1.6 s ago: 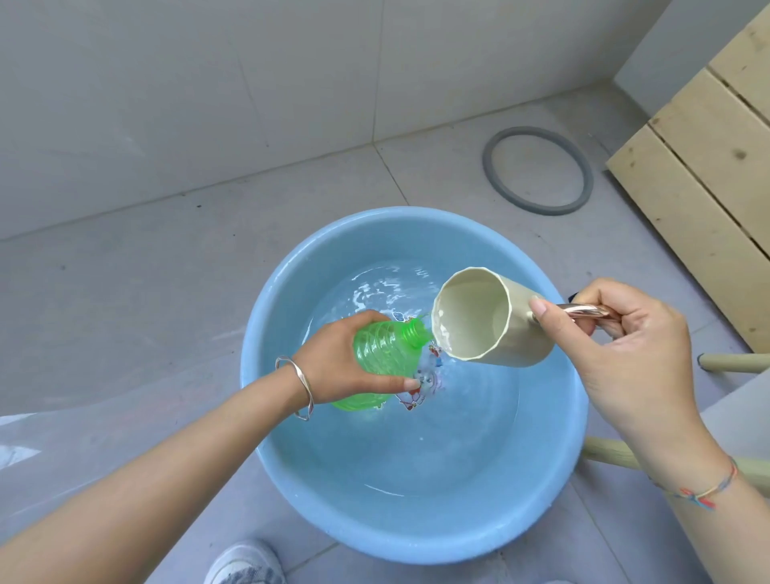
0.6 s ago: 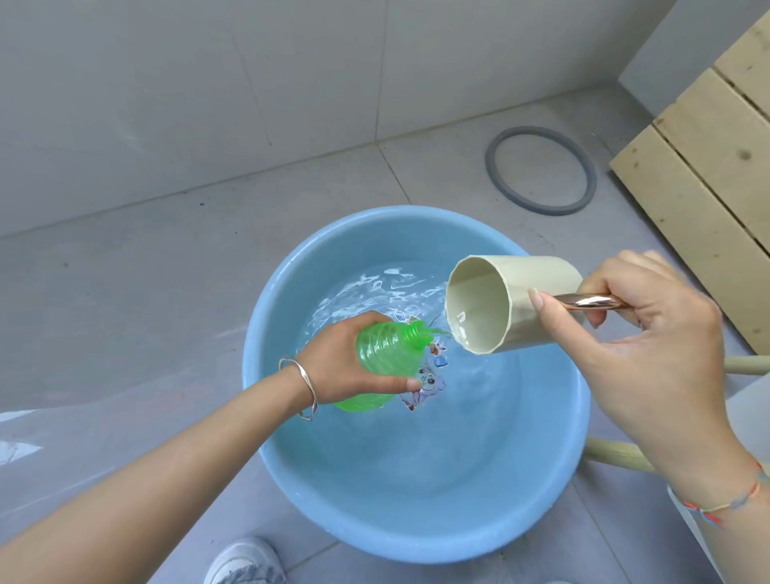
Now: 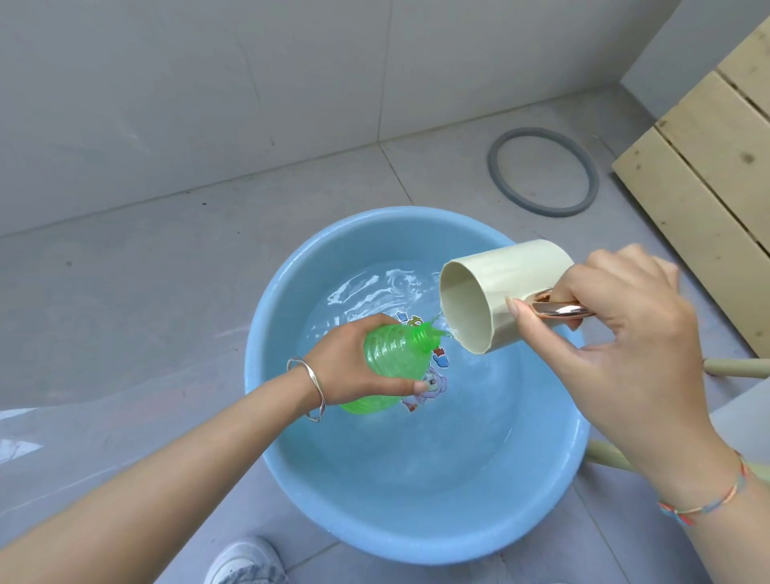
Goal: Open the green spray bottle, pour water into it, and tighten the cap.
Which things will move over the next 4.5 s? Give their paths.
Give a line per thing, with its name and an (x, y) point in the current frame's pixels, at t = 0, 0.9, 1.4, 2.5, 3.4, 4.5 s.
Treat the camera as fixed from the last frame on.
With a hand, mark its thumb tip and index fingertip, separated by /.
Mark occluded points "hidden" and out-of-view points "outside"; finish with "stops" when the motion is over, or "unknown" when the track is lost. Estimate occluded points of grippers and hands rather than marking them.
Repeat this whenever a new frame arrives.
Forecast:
cream mug with gold handle: (505, 294) (494, 291) (488, 361) (492, 311) (493, 308) (508, 288)
left hand: (430, 390)/(407, 325) (432, 386)/(408, 325) (422, 372)/(399, 326) (423, 374)/(398, 322) (430, 379)/(401, 319) (433, 386)/(406, 323)
right hand: (520, 293)/(561, 323) (520, 283)/(563, 317) (495, 342)/(525, 356) (548, 288)/(583, 321) (520, 292)/(565, 323) (515, 284)/(555, 317)

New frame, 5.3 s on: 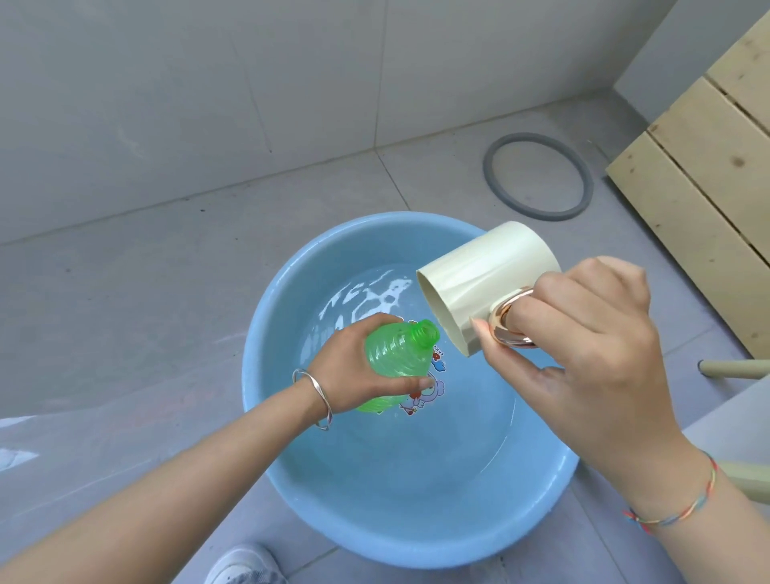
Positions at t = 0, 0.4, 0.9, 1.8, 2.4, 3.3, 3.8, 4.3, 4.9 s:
green ribbed spray bottle: (393, 359) (404, 356) (469, 317) hidden hidden hidden hidden hidden hidden
cream mug with gold handle: (487, 285) (503, 298) (670, 321) hidden hidden hidden hidden hidden hidden
left hand: (429, 382)/(407, 328) (444, 381)/(420, 321) (555, 355)/(492, 245) unknown
right hand: (494, 294)/(524, 331) (562, 281)/(592, 330) outside/(765, 435) unknown

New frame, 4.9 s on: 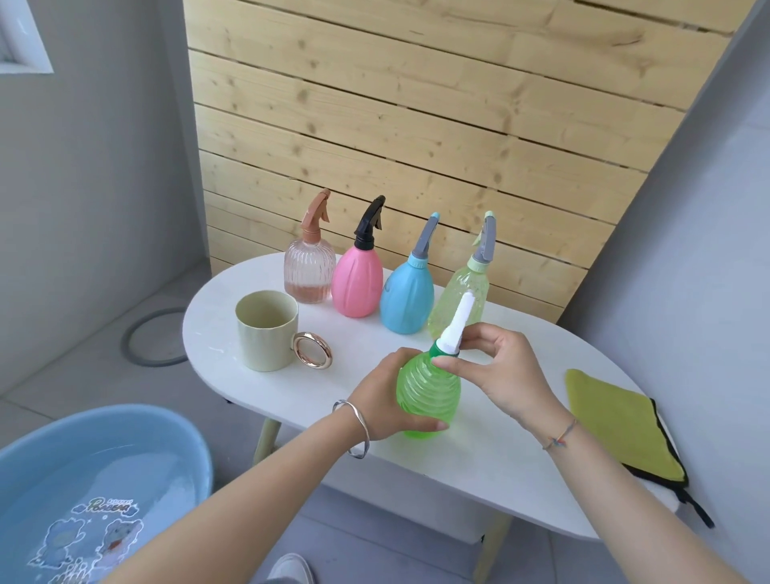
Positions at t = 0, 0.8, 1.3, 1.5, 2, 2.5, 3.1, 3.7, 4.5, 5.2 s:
white and green spray head: (454, 329) (463, 326) (469, 334) (467, 331) (467, 333) (471, 334) (469, 339) (457, 336) (459, 323) (461, 326)
left hand: (444, 423)/(426, 359) (455, 419)/(423, 358) (455, 419)/(424, 357) (456, 419)/(423, 357) (468, 358)/(452, 342) (466, 388)/(442, 350) (446, 425)/(431, 356) (456, 419)/(431, 350) (456, 420)/(430, 352) (450, 418)/(428, 358)
right hand: (433, 363)/(442, 343) (484, 324)/(497, 300) (529, 320)/(490, 331) (486, 346)/(469, 303) (477, 344)/(465, 305) (442, 349)/(445, 347) (445, 366)/(464, 357) (423, 333)/(426, 336) (438, 355)/(438, 333) (436, 350)/(439, 335)

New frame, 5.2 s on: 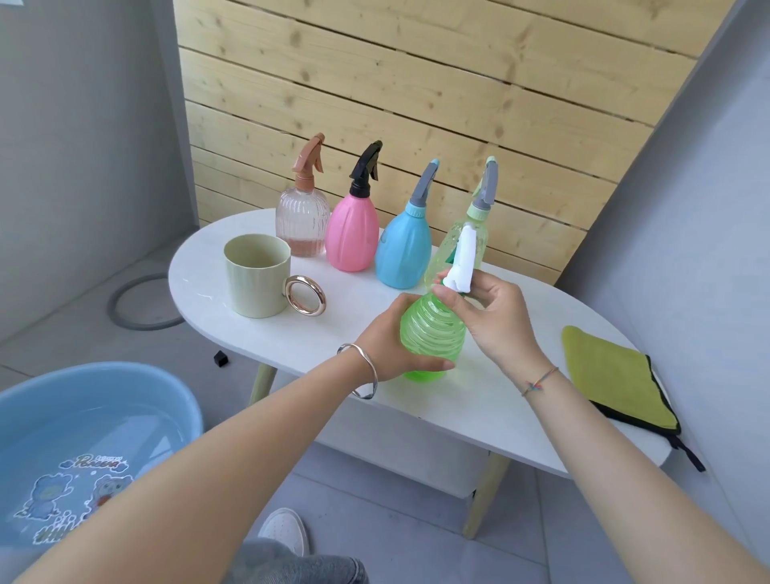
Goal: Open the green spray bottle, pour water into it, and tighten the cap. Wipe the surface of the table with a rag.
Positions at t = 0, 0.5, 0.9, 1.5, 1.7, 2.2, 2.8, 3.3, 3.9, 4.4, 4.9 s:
green ribbed spray bottle: (432, 335) (431, 333) (432, 334) (520, 277) (509, 280) (502, 282) stops
cream mug with gold handle: (257, 276) (257, 276) (257, 276) (257, 276) (257, 276) (257, 276) (257, 276) (257, 276) (257, 276) (259, 275) (223, 238)
white and green spray head: (461, 261) (461, 261) (469, 262) (558, 208) (542, 218) (535, 220) stops
yellow-green rag with black trim: (617, 379) (617, 379) (617, 379) (617, 379) (617, 379) (617, 379) (627, 372) (561, 415) (470, 359) (414, 324) (383, 313)
left hand: (446, 363)/(425, 305) (448, 361)/(428, 302) (451, 360)/(428, 299) (483, 232)/(453, 221) (486, 237)/(454, 219) (484, 240)/(453, 219) (492, 297)/(476, 273) (502, 380)/(512, 358) (435, 345)/(435, 314) (320, 290)/(312, 297) (255, 261)/(267, 268)
right hand: (434, 289)/(437, 275) (436, 291)/(439, 272) (444, 294)/(448, 279) (535, 233)/(536, 223) (521, 240)/(524, 230) (516, 242)/(517, 233) (579, 363)/(585, 342) (507, 400)/(515, 363) (452, 342)/(459, 317) (378, 315)/(394, 290) (351, 306)/(372, 282)

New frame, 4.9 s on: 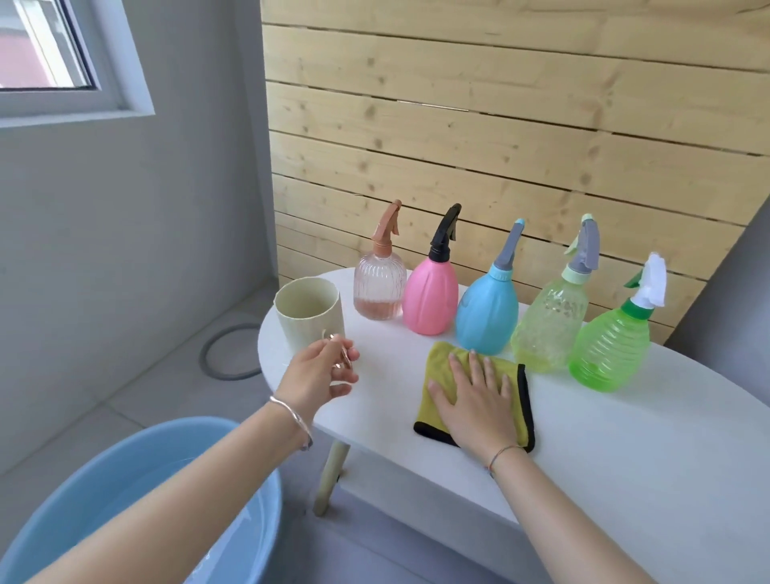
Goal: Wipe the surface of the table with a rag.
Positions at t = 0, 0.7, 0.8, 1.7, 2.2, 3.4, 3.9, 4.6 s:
cream mug with gold handle: (310, 315) (187, 321) (188, 320) (279, 307) (311, 323) (292, 321) stops
yellow-green rag with black trim: (475, 396) (292, 346) (285, 332) (390, 382) (447, 392) (599, 520) outside outside
left hand: (340, 338)/(353, 346) (191, 340)/(198, 352) (188, 338)/(196, 351) (290, 330)/(302, 333) (345, 331)/(355, 335) (590, 515)/(562, 437) (728, 520)/(705, 461) (730, 444)/(699, 399)
right hand: (433, 378)/(453, 349) (266, 343)/(280, 315) (261, 328)/(274, 304) (365, 382)/(376, 345) (412, 385)/(423, 350) (589, 502)/(580, 451) (762, 535)/(754, 486) (757, 446)/(742, 413)

